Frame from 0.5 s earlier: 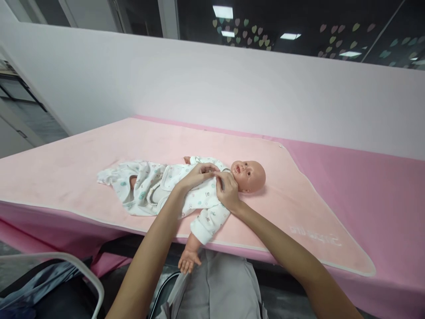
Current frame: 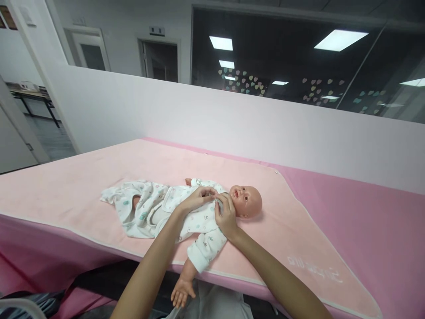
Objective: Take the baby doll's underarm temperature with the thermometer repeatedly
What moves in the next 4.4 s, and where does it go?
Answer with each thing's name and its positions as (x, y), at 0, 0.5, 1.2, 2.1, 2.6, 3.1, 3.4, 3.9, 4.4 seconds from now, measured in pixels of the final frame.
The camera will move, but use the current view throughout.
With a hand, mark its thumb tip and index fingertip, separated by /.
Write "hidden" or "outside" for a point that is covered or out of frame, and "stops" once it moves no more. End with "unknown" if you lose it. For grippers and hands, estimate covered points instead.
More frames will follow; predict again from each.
left hand: (217, 197)/(219, 197) (218, 197)/(219, 197) (214, 197)/(214, 199) (202, 201)/(201, 204) (201, 198)/(203, 199) (200, 200)/(201, 197) (200, 199)/(201, 195) (200, 197)/(202, 191) (201, 198)/(199, 191)
right hand: (219, 203)/(214, 196) (218, 202)/(215, 196) (218, 202)/(214, 198) (219, 206)/(212, 201) (203, 205)/(198, 201) (198, 205)/(197, 205) (199, 204)/(198, 205) (200, 203)/(199, 198) (202, 200)/(200, 197)

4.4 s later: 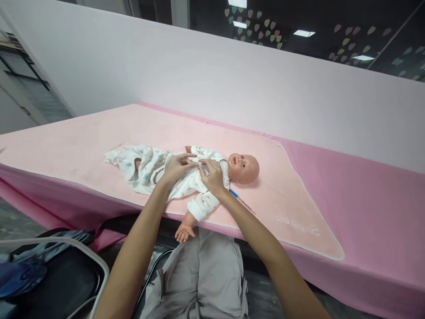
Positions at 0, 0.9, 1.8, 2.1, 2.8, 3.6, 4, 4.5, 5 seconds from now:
glass thermometer with blue end: (242, 201) (242, 201) (242, 201) (242, 201) (242, 201) (240, 201) (230, 169) hidden hidden
left hand: (199, 164)/(197, 158) (176, 171)/(177, 176) (180, 174)/(182, 172) (180, 175)/(182, 172) (182, 177)/(181, 176) (217, 169)/(219, 162) (206, 148)/(203, 157) (209, 153)/(209, 161) (208, 143)/(208, 144)
right hand: (200, 167)/(198, 163) (203, 168)/(195, 167) (203, 168)/(196, 168) (203, 168)/(197, 169) (203, 170)/(196, 170) (255, 210)/(252, 210) (251, 176)/(250, 172) (215, 157)/(212, 157) (224, 173)/(222, 176)

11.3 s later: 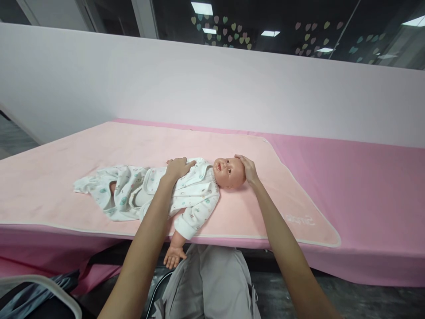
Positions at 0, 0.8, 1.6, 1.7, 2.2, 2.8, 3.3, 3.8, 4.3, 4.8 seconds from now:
glass thermometer with blue end: hidden hidden hidden hidden hidden hidden (209, 156) (197, 147) (199, 145) (198, 149)
left hand: (195, 161)/(188, 165) (195, 161)/(187, 165) (193, 158)/(196, 152) (196, 168)/(202, 159) (195, 165)/(197, 157) (194, 161)/(192, 153) (196, 165)/(198, 160) (185, 154)/(185, 153) (188, 159)/(186, 153) (181, 152)/(180, 154)
right hand: (240, 155)/(236, 158) (241, 154)/(236, 157) (239, 156)/(234, 160) (239, 156)/(234, 160) (225, 163)/(221, 162) (204, 161)/(202, 161) (218, 147)/(220, 149) (210, 140)/(213, 139) (211, 135)/(215, 135) (214, 143)/(216, 147)

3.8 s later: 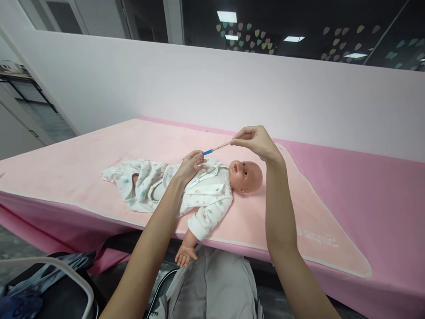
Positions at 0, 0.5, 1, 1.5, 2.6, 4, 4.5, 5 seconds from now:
left hand: (204, 154)/(203, 154) (206, 159)/(204, 154) (200, 152)/(198, 154) (197, 150)/(195, 156) (194, 150)/(192, 155) (217, 175)/(220, 172) (213, 172)/(217, 164) (214, 174)/(218, 163)
right hand: (232, 142)/(234, 142) (233, 138)/(236, 138) (235, 146)/(236, 150) (232, 147)/(236, 156) (230, 148)/(234, 155) (228, 197)/(225, 195) (217, 177)/(213, 179) (219, 178)/(214, 176)

